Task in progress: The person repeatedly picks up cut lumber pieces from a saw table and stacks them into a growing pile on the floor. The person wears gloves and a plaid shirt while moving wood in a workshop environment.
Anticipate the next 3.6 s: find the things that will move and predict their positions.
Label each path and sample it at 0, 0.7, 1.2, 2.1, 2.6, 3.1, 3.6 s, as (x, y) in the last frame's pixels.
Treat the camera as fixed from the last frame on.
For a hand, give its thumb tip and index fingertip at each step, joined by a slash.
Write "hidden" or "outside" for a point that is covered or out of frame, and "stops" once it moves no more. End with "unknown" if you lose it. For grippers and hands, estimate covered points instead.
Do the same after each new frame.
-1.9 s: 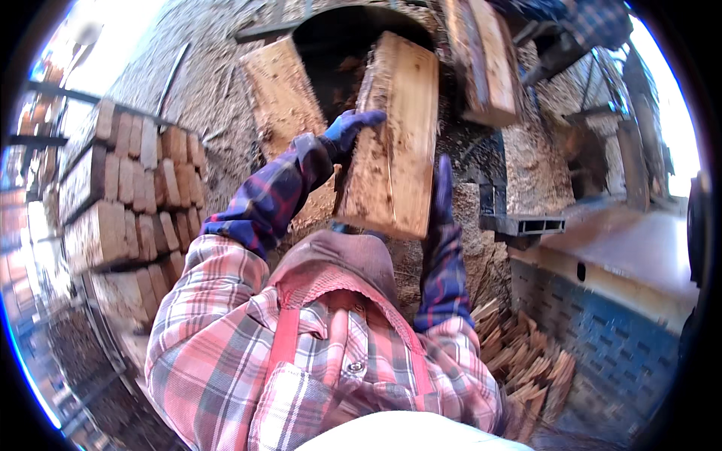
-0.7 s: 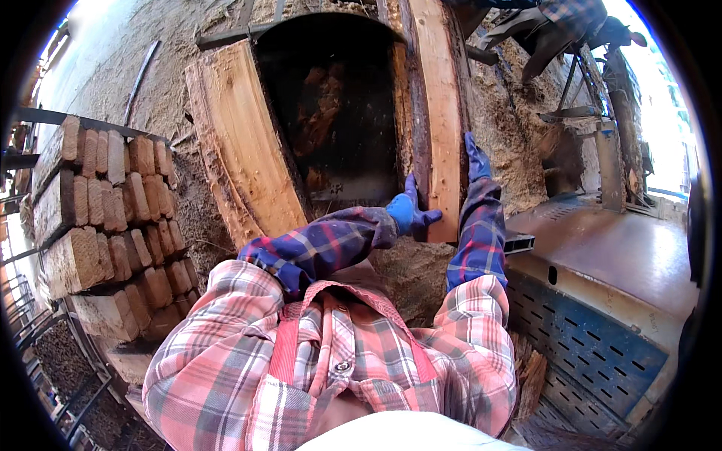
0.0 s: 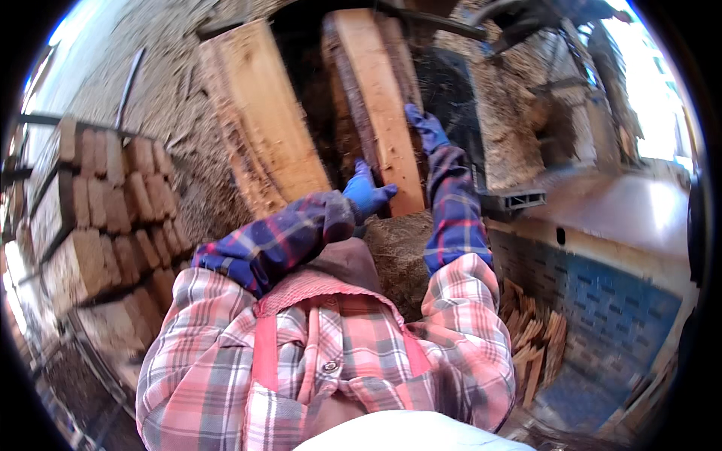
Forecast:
wide bark-edged wooden plank: (264, 115) (264, 115) (264, 115) (257, 213) (175, 301) outside outside
sawdust-covered wooden plank: (228, 135) hidden hidden (184, 284) (162, 395) hidden hidden
narrow wood slab with bark sides: (378, 110) (447, 398) (389, 442) hidden hidden hidden hidden
left hand: (390, 189)/(365, 167) (478, 385)/(474, 393) (283, 249)/(289, 257) (226, 251)/(238, 241) (202, 354)/(203, 345) outside (197, 252)/(210, 248)
right hand: (408, 110)/(404, 112) (423, 419)/(429, 411) (388, 378)/(393, 372) (284, 236)/(274, 225) (115, 267)/(111, 269) outside/(178, 441) (147, 251)/(152, 266)

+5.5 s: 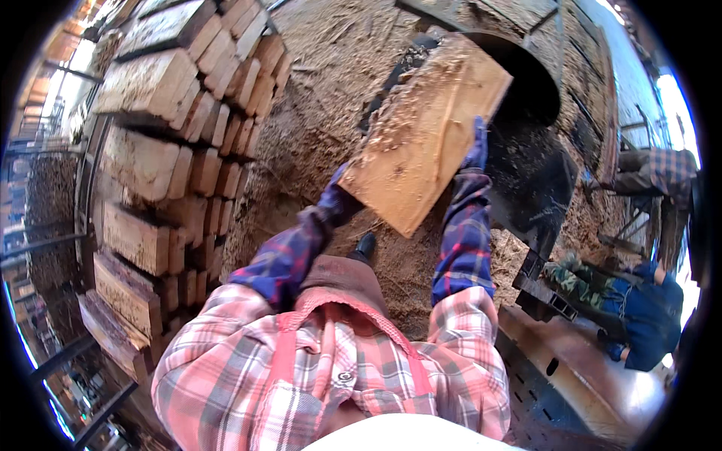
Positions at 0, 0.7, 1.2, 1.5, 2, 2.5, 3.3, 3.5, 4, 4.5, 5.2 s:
broad sawdust-covered wooden board: (426, 133) (245, 240) (101, 314) (99, 320) hidden hidden hidden hidden hidden hidden hidden
left hand: (361, 180)/(369, 167) (227, 277)/(223, 264) (147, 339)/(146, 333) (200, 307)/(203, 308) (285, 219)/(279, 227) (410, 320)/(406, 320) (381, 235)/(378, 235) (354, 217)/(354, 213) (365, 234)/(370, 231) (369, 240)/(374, 236) (377, 195)/(373, 199)
right hand: (483, 128)/(471, 118) (310, 138)/(305, 134) (90, 275)/(90, 266) (123, 306)/(133, 308) (406, 243)/(397, 249) (380, 361)/(371, 360) (407, 331)/(397, 332) (399, 307)/(389, 312) (389, 320)/(381, 315) (388, 322)/(384, 316) (393, 316)/(386, 308)

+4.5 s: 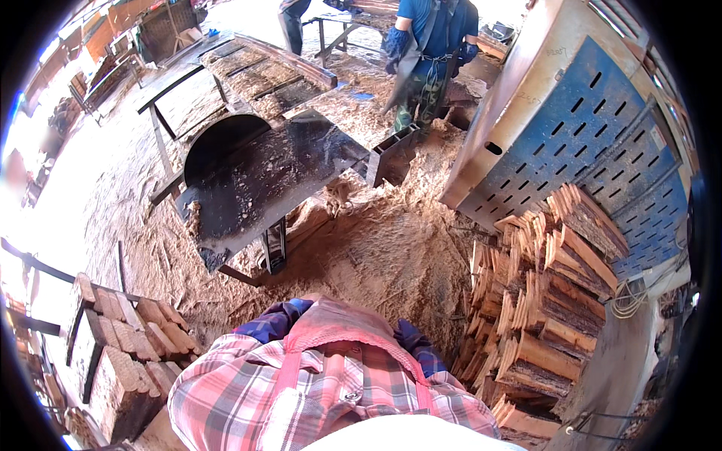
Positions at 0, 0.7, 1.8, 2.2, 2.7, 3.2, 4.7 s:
left hand: (314, 312)/(315, 306) (280, 291)/(283, 295) (292, 289)/(295, 296) (292, 290)/(295, 297) (291, 291)/(295, 298) (292, 293)/(297, 301) (271, 304)/(276, 309)
right hand: (399, 318)/(396, 321) (394, 312)/(388, 317) (397, 310)/(390, 318) (397, 312)/(392, 319) (397, 313)/(389, 319) (396, 314)/(389, 320) (372, 306)/(375, 314)

